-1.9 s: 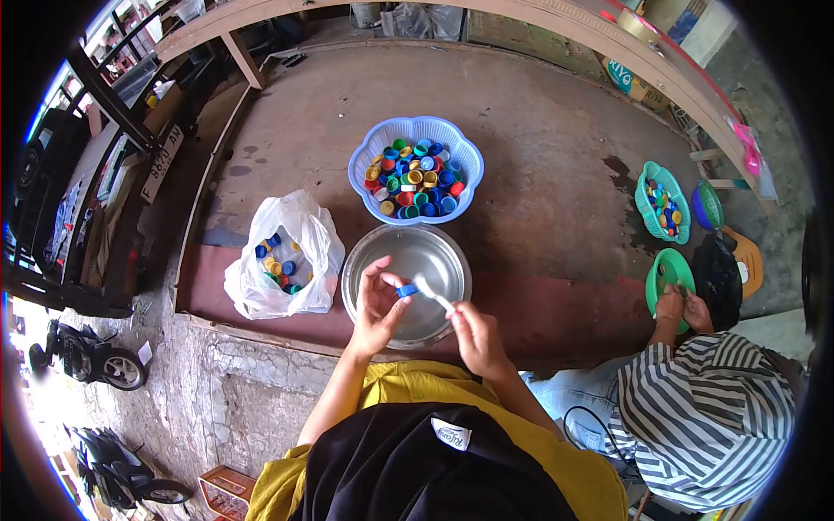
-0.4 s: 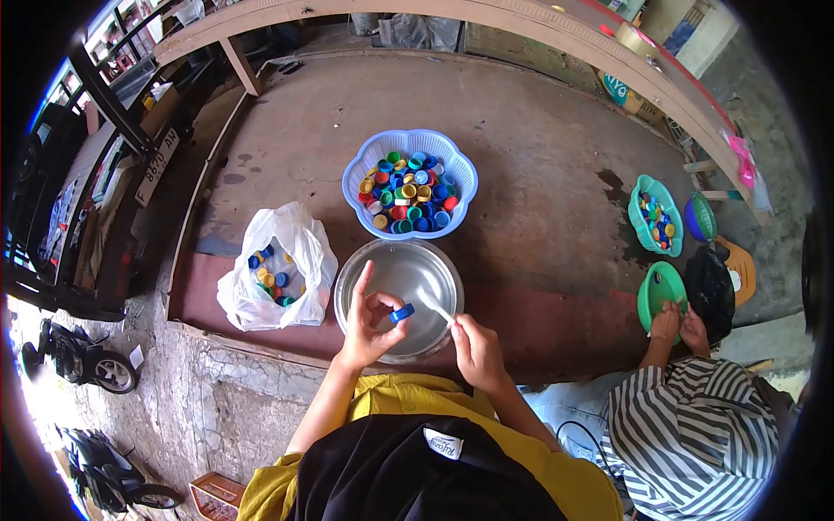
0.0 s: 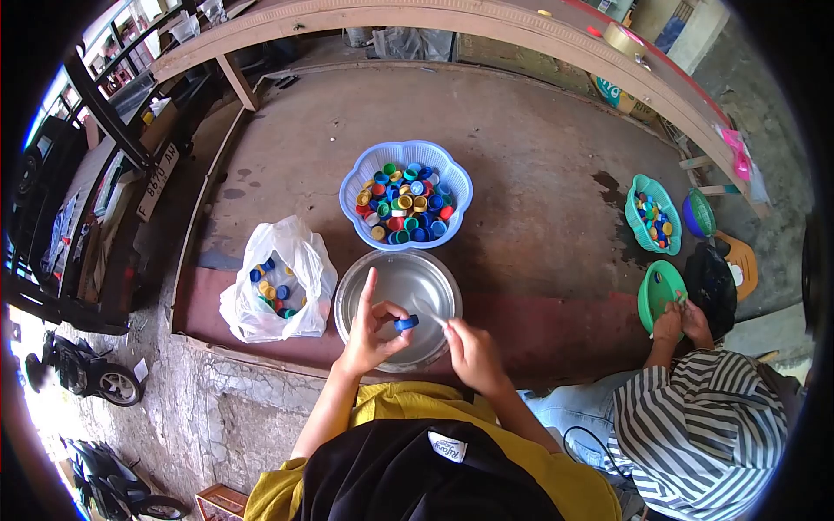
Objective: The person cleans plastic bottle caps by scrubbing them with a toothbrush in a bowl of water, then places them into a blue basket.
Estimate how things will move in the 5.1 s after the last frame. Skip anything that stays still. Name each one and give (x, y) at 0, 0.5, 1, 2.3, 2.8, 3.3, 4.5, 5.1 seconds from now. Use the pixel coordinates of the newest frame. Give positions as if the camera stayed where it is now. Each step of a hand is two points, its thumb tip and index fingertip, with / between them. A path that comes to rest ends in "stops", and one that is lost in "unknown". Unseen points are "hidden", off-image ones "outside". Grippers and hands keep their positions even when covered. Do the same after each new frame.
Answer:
white and pink toothbrush: (439, 320) (437, 319) (425, 308) (444, 312) (441, 312) (440, 313) (428, 332) (421, 319)
left hand: (411, 335)/(367, 271) (409, 333)/(367, 267) (411, 332)/(366, 263) (408, 334)/(401, 325) stops
right hand: (446, 337)/(446, 331) (451, 330)/(452, 326) (423, 329)/(427, 310) (451, 328)/(455, 328) (449, 324)/(454, 324) (450, 328)/(454, 330) (441, 336)/(445, 336) (433, 333)/(435, 331)

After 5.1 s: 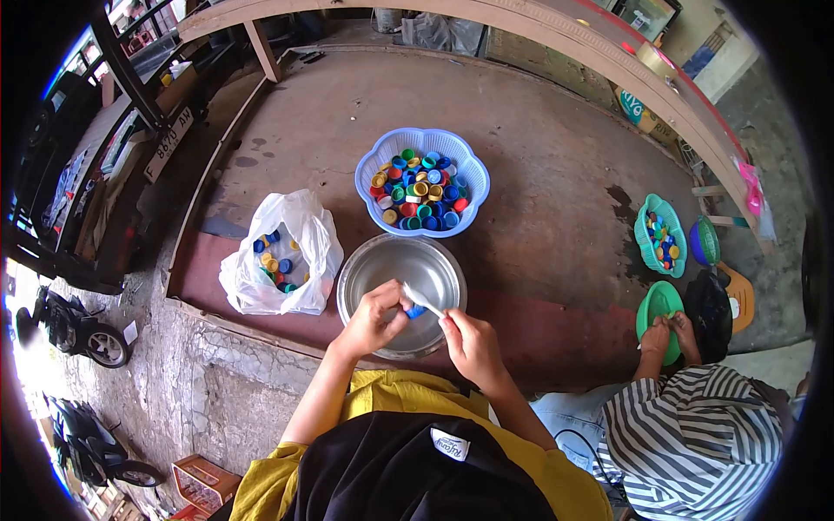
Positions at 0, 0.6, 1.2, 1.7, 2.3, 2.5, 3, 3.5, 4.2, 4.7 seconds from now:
white and pink toothbrush: (429, 306) (430, 323) (441, 293) (466, 293) (447, 305) (444, 311) (459, 315) (440, 335) (430, 368) (441, 372)
blue bottle cap: (284, 266) (284, 266) (284, 266) (284, 266) (284, 266) (284, 266) (284, 266) (284, 266) (275, 257) (337, 288)
left hand: (403, 311)/(406, 307) (405, 307)/(406, 305) (408, 319)/(412, 303) (412, 307)/(412, 295) (409, 315)/(403, 306) (410, 306)/(404, 298) (419, 236)/(405, 194) (279, 277)/(276, 267) (280, 261)/(275, 253) (343, 303)/(336, 279)
right hand: (439, 321)/(442, 320) (446, 325)/(449, 324) (430, 314)/(435, 294) (471, 317)/(467, 294) (450, 318)/(442, 302) (448, 325)/(445, 310) (466, 335)/(463, 320) (447, 353)/(445, 337) (438, 390)/(438, 372) (446, 390)/(446, 374)

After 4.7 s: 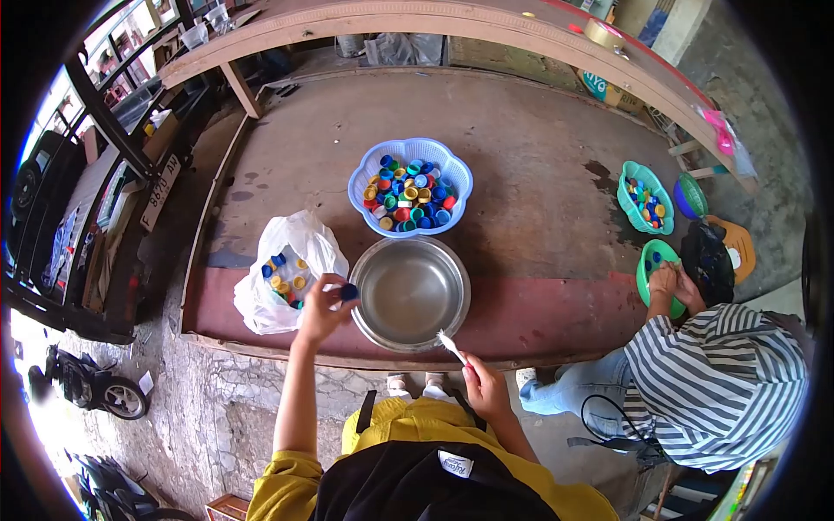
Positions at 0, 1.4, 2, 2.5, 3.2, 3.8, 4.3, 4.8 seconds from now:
white and pink toothbrush: (457, 353) (477, 354) (471, 355) (475, 353) (477, 344) (481, 345) (485, 345) (456, 331)
blue bottle cap: (348, 292) (403, 311) (419, 268) (424, 277) (424, 269) (409, 282) (417, 282) (428, 310)
left hand: (356, 305)/(345, 284) (407, 315)/(398, 292) (428, 286)/(420, 259) (433, 295)/(421, 271) (434, 291)/(425, 268) (414, 298)/(413, 277) (419, 301)/(417, 278) (431, 327)/(424, 301)
right hand: (465, 369)/(463, 355) (486, 372)/(484, 357) (479, 375)/(477, 357) (484, 373)/(483, 353) (488, 365)/(484, 347) (489, 366)/(487, 349) (492, 363)/(490, 344) (465, 359)/(465, 328)

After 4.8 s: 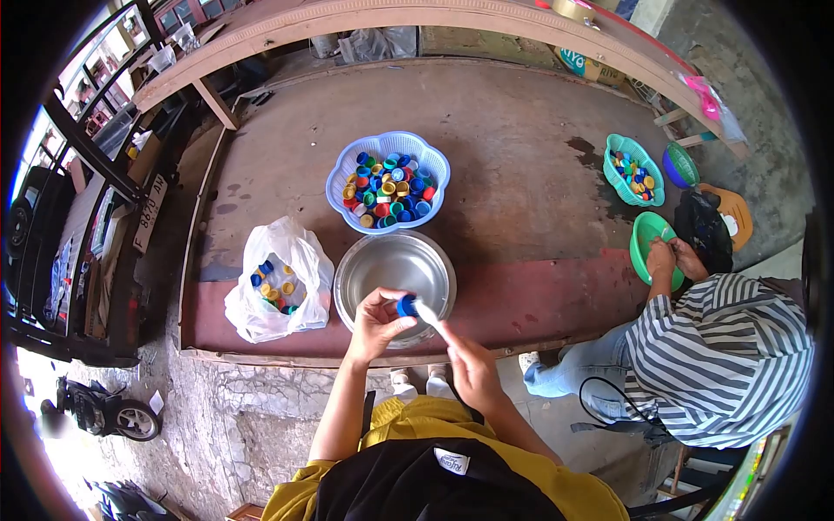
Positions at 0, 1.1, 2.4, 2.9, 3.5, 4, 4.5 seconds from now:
white and pink toothbrush: (437, 324) (420, 324) (423, 303) (430, 304) (436, 301) (423, 257) (421, 253)
blue bottle cap: (407, 306) (393, 311) (400, 307) (403, 306) (405, 308) (405, 287) (410, 271)
left hand: (413, 322)/(404, 296) (405, 326)/(388, 302) (385, 286)/(402, 318) (396, 281)/(402, 321) (412, 285)/(403, 322) (417, 261)/(396, 298) (392, 258)/(423, 266)
right hand: (450, 352)/(444, 321) (438, 344)/(424, 316) (445, 324)/(426, 298) (459, 322)/(433, 300) (463, 313)/(442, 297) (418, 280)/(427, 267) (422, 264)/(429, 265)

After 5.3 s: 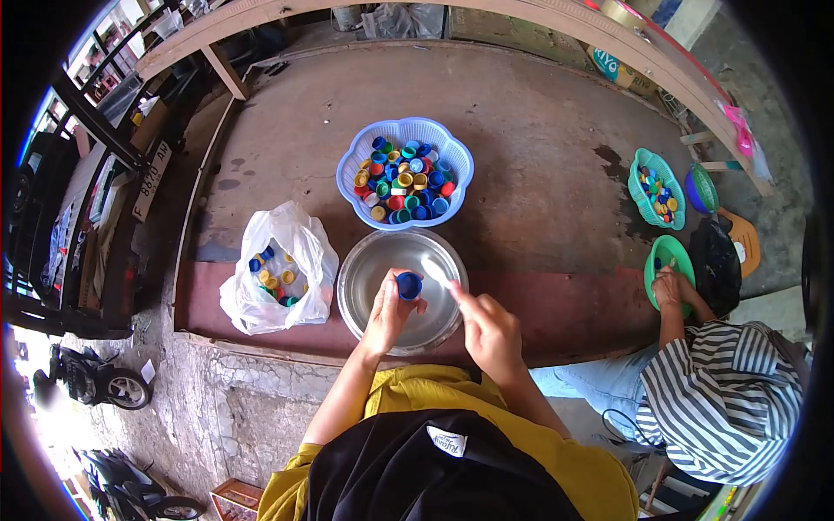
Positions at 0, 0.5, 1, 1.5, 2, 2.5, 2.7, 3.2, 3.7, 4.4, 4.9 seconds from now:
white and pink toothbrush: (447, 284) (436, 290) (436, 291) (433, 296) (437, 287) (451, 281) (433, 297) (435, 289) (426, 282) (445, 275) (440, 280)
blue bottle cap: (408, 285) (409, 287) (409, 283) (409, 285) (411, 283) (408, 273) (408, 277) (411, 285) (396, 268) (396, 283) (394, 285)
left hand: (387, 279)/(413, 278) (385, 274)/(417, 279) (386, 273)/(417, 281) (386, 274)/(418, 278) (390, 276)/(419, 277) (413, 289)/(407, 262) (414, 299)/(409, 263) (412, 302)/(409, 264) (401, 286)/(398, 262) (402, 287)/(392, 274) (398, 292)/(388, 271)
right hand: (462, 319)/(442, 290) (460, 312)/(443, 288) (460, 310)/(446, 289) (462, 315)/(445, 291) (461, 309)/(448, 283) (469, 301)/(458, 279) (461, 312)/(444, 293) (464, 305)/(448, 287) (451, 300)/(439, 282) (462, 296)/(453, 273) (457, 302)/(447, 281)

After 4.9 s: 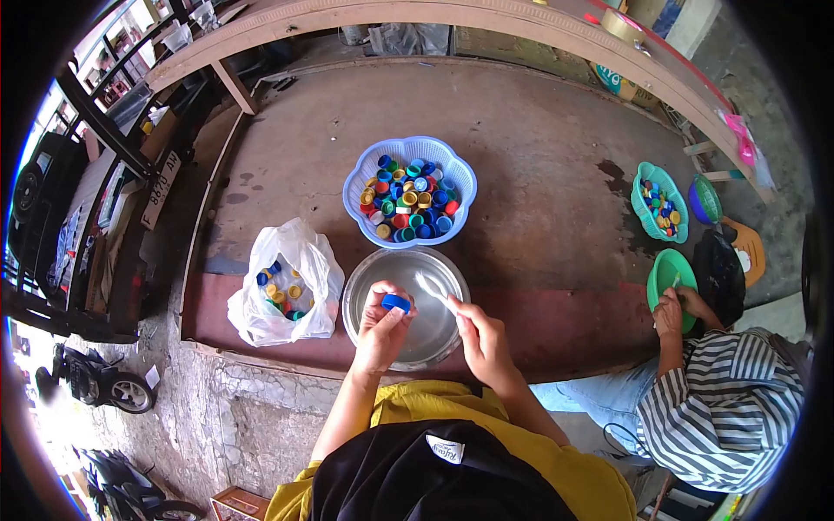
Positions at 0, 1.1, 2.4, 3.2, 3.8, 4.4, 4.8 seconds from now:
white and pink toothbrush: (442, 298) (421, 319) (445, 299) (451, 314) (419, 346) (427, 339) (398, 345)
blue bottle cap: (396, 303) (395, 302) (401, 306) (406, 314) (403, 316) (392, 329) (397, 326)
left hand: (401, 309)/(391, 290) (399, 309)/(394, 291) (396, 306)/(395, 290) (401, 315)/(405, 303) (402, 323)/(408, 312) (389, 332)/(400, 330) (399, 330)/(404, 329)
right hand: (458, 320)/(448, 300) (442, 336)/(431, 320) (455, 324)/(448, 299) (460, 338)/(455, 316) (438, 367)/(427, 347) (436, 364)/(431, 343) (417, 369)/(408, 349)

